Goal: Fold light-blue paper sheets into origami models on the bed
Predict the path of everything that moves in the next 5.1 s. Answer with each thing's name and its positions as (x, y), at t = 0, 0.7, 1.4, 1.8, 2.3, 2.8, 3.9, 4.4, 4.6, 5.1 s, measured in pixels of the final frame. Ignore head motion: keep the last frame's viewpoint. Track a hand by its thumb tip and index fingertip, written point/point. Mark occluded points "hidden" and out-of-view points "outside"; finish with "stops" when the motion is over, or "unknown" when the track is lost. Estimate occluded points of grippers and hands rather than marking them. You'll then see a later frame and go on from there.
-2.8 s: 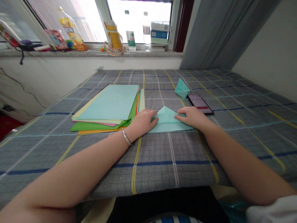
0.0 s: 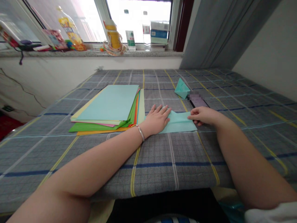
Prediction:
light-blue paper folded into a hat shape: (170, 121) (171, 122) (165, 121) (164, 121) (167, 122) (168, 121) (169, 120) (173, 122) (176, 122) (177, 120)
left hand: (169, 119)/(172, 110) (173, 126)/(177, 115) (158, 125)/(161, 107) (153, 126)/(153, 117) (153, 124)/(148, 122) (152, 125)/(148, 123) (153, 121)/(148, 120) (172, 130)/(176, 120) stops
right hand: (186, 119)/(192, 119) (177, 119)/(178, 119) (174, 122)/(172, 123) (173, 123)/(171, 117) (170, 120)/(170, 117) (171, 118)/(172, 117) (172, 117)/(174, 115) (176, 116)/(176, 114) (183, 117)/(182, 113) (191, 116)/(187, 112)

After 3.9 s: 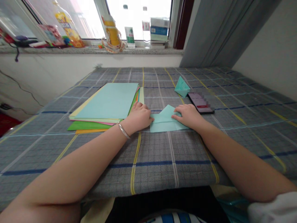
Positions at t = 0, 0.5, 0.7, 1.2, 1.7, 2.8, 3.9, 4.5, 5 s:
light-blue paper folded into a hat shape: (169, 118) (173, 120) (176, 120) (177, 119) (177, 119) (177, 118) (173, 119) (170, 117) (169, 116)
left hand: (153, 119)/(148, 119) (172, 129)/(176, 119) (171, 129)/(176, 119) (172, 131)/(177, 120) (177, 130)/(182, 120) (169, 129)/(172, 124) (151, 116)/(153, 118) (158, 118)/(163, 113) (164, 121)/(168, 121)
right hand: (172, 116)/(174, 114) (176, 115)/(176, 112) (182, 115)/(182, 111) (191, 114)/(187, 110) (185, 115)/(184, 115) (191, 120)/(198, 121) (194, 115)/(199, 120) (189, 115)/(189, 110) (173, 120)/(171, 122)

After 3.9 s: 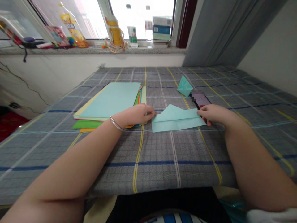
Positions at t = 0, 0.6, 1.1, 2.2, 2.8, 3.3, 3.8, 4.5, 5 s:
light-blue paper folded into a hat shape: (175, 118) (172, 116) (171, 116) (170, 116) (170, 116) (170, 116) (172, 116) (178, 109) (177, 111)
left hand: (154, 116)/(155, 117) (160, 117)/(166, 112) (166, 121)/(170, 120) (150, 119)/(154, 122) unknown
right hand: (197, 115)/(202, 120) (191, 115)/(192, 110) (175, 120)/(173, 122) (187, 119)/(184, 122) (196, 120)/(192, 121) (202, 121)/(198, 123) (188, 112)/(192, 104) (187, 103)/(185, 105) (183, 109)/(185, 112)

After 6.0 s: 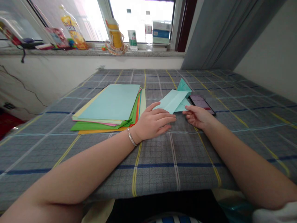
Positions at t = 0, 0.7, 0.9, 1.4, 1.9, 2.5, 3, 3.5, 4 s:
light-blue paper folded into a hat shape: (174, 102) (173, 106) (176, 103) (171, 102) (169, 116) (170, 120) (169, 118) (169, 116) (168, 115)
left hand: (171, 125)/(176, 120) (155, 111)/(164, 107) (159, 110)/(164, 107) (153, 102)/(154, 103) (154, 111)/(155, 106) (158, 122)/(168, 117) (166, 132)/(171, 123) (167, 130)/(167, 124) (160, 117)/(157, 118)
right hand: (185, 108)/(186, 108) (185, 118)/(183, 94) (185, 114)/(188, 91) (188, 104)/(189, 105) (187, 111)/(190, 115) (187, 116)/(188, 115) (175, 133)/(170, 122) (179, 124)/(173, 125) (178, 116)/(178, 115)

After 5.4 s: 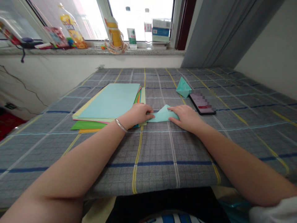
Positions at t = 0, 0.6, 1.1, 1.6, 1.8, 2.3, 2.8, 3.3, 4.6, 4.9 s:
light-blue paper folded into a hat shape: (165, 115) (165, 114) (165, 114) (166, 114) (168, 113) (173, 115) stops
left hand: (153, 116)/(151, 116) (152, 121)/(146, 121) (148, 120)/(144, 118) (157, 118)/(166, 110) (169, 124)/(172, 110) (170, 125)/(173, 112) (170, 128)/(178, 119) stops
right hand: (170, 118)/(169, 110) (168, 116)/(169, 116) (167, 116)/(170, 115) (167, 116)/(170, 114) (168, 115)/(171, 113) (180, 115)/(183, 113) (182, 114)/(184, 113) (189, 117)/(186, 113) (184, 120)/(183, 112) (191, 119)/(187, 113)

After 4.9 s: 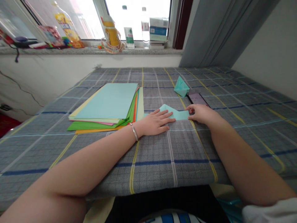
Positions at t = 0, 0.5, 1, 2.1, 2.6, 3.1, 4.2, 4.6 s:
light-blue paper folded into a hat shape: (171, 113) (170, 112) (167, 111) (164, 114) (164, 114) (164, 113) (165, 107) (167, 105)
left hand: (168, 128)/(174, 120) (168, 128)/(173, 121) (167, 129)/(170, 123) (145, 123)/(147, 126) (143, 118)/(140, 123) (157, 122)/(156, 121) (156, 110)/(155, 111) (154, 110)/(154, 110)
right hand: (189, 118)/(185, 112) (184, 108)/(182, 106) (173, 117)/(174, 115) (174, 118)/(173, 115) (174, 118)/(173, 116) (170, 120)/(169, 119) (177, 106)/(177, 108) (186, 103)/(185, 104)

